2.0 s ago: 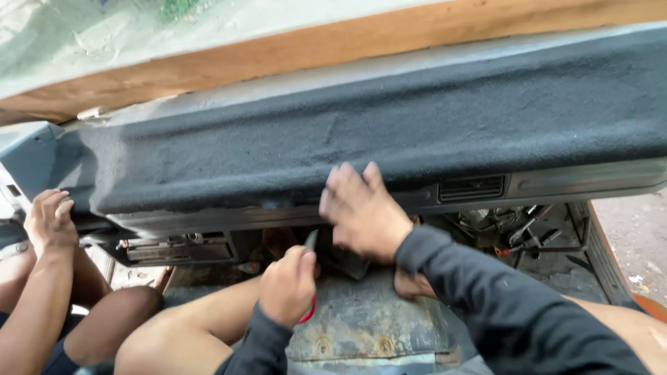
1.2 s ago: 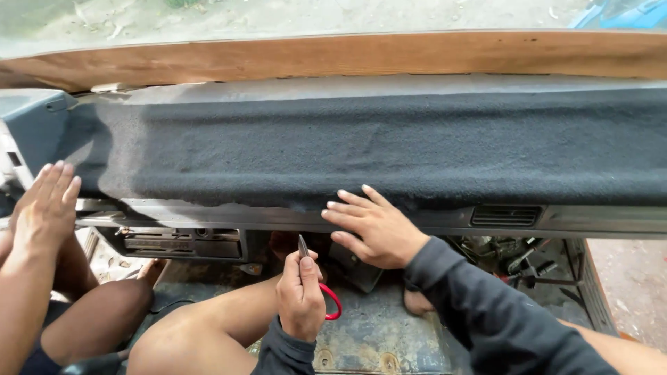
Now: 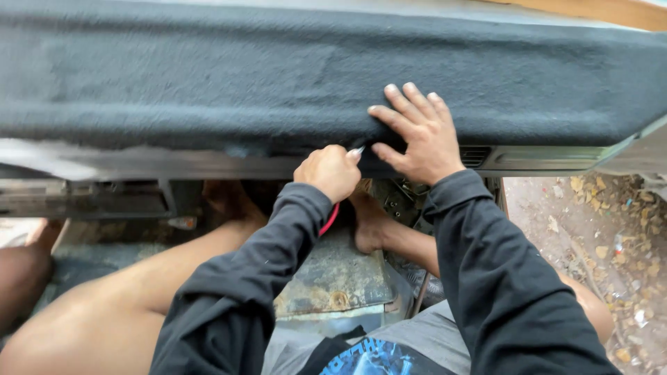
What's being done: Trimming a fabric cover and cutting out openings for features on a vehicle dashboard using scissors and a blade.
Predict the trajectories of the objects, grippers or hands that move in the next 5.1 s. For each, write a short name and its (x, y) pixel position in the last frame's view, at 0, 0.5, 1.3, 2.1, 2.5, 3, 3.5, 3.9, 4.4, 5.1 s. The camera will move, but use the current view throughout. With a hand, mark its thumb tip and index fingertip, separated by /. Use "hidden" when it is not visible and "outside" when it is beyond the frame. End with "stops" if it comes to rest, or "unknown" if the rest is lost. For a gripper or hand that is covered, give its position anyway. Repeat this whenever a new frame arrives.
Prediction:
red-handled scissors: (337, 190) (341, 182) (346, 174) (322, 190) (327, 195) (331, 213) (378, 216) (367, 221) (402, 218) (409, 198)
left hand: (355, 154)/(346, 168) (351, 158)/(341, 169) (351, 149)/(345, 165) (323, 159)/(325, 167) (328, 161)/(327, 168) (342, 188)/(344, 177) (383, 205)/(388, 192) (378, 194)/(376, 197) (412, 192)/(411, 197) (418, 167)/(412, 173)
right hand: (376, 149)/(374, 110) (373, 150)/(376, 112) (367, 151)/(372, 111) (351, 147)/(373, 113) (360, 150)/(374, 115) (405, 149)/(409, 116) (413, 144)/(410, 113) (415, 143)/(415, 114) (461, 148)/(457, 114) (462, 148)/(456, 114)

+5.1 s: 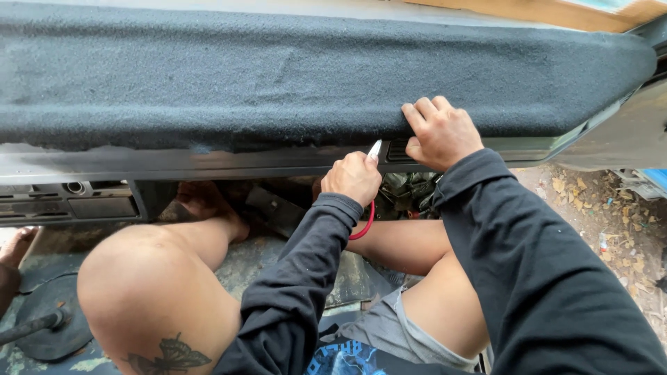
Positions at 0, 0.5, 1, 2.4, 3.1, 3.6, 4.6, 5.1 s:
red-handled scissors: (366, 190) (357, 188) (335, 181) (273, 160) (284, 159) (267, 160) outside outside
left hand: (371, 157)/(369, 166) (363, 156)/(357, 164) (341, 151)/(332, 157) (310, 145)/(303, 138) (329, 145)/(316, 141) (301, 152)/(302, 157) outside outside
right hand: (417, 140)/(408, 108) (408, 123)/(417, 109) (395, 130)/(398, 127) (343, 159)/(340, 138) (338, 164)/(338, 141) (338, 164)/(340, 137) (355, 151)/(376, 94) (366, 150)/(388, 95)

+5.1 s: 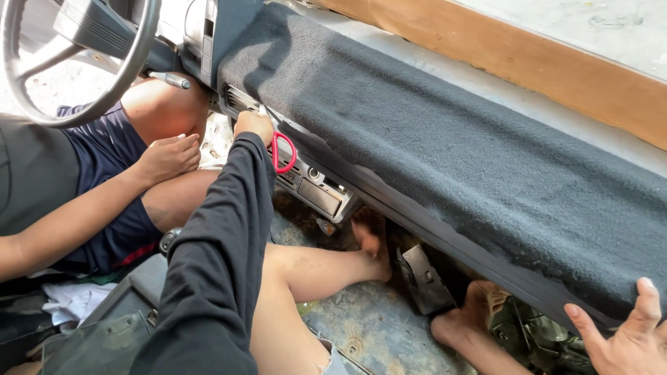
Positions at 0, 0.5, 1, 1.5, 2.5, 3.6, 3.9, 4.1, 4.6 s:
red-handled scissors: (274, 141) (281, 135) (297, 143) (323, 164) (340, 181) (362, 191) (360, 187) (367, 188) (369, 196)
left hand: (259, 119)/(262, 125) (264, 121)/(269, 132) (288, 126)/(287, 133) (311, 140)/(314, 154) (333, 155)/(342, 167) (341, 163)/(350, 169) (337, 153)/(346, 160) (344, 158)/(352, 165) (347, 159)/(355, 167)
right hand: (574, 311)/(651, 281) (569, 311)/(644, 282) (571, 309)/(644, 279) (567, 304)/(640, 281) (565, 313)/(635, 281) (348, 156)/(358, 130) (361, 159)/(361, 129) (368, 162)/(361, 128) (375, 161)/(365, 129)

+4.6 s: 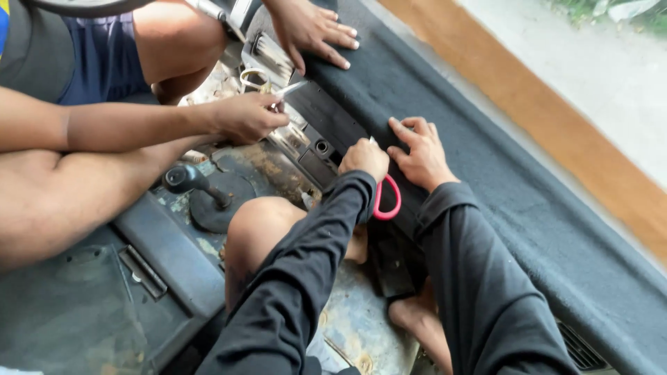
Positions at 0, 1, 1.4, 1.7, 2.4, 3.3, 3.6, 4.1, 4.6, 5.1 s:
red-handled scissors: (381, 181) (377, 190) (379, 177) (387, 180) (392, 194) (384, 190) (383, 184) (386, 187) (392, 185) (398, 192)
left hand: (373, 142)/(372, 152) (369, 156)/(367, 164) (365, 145)/(365, 154) (371, 142)/(372, 150) (381, 152)/(384, 160) (375, 161)/(374, 168) (369, 158)/(370, 164) (374, 161)/(374, 167) (384, 158)/(386, 164) (384, 167)/(385, 175)
right hand: (392, 150)/(392, 119) (403, 168)/(416, 141) (404, 168)/(416, 141) (406, 167)/(416, 141) (415, 169)/(418, 138) (415, 171)/(419, 139) (414, 171)/(419, 139) stops

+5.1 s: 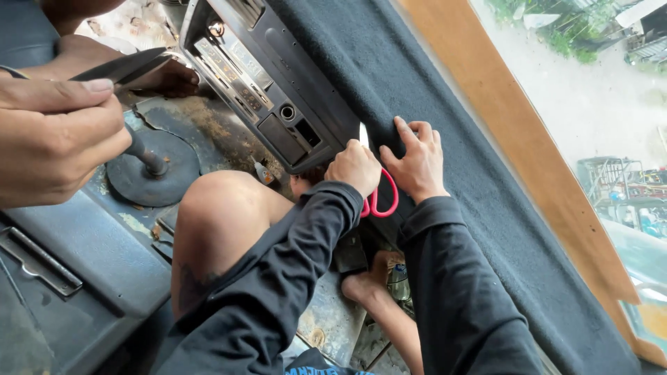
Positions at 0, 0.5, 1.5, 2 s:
red-handled scissors: (373, 175) (373, 185) (375, 186) (374, 208)
left hand: (363, 147)/(359, 154) (371, 157)/(362, 165) (379, 153)/(368, 159) (380, 169)/(372, 179)
right hand: (383, 152)/(397, 119) (382, 152)/(397, 119) (393, 159)/(398, 121) (393, 167)/(410, 138)

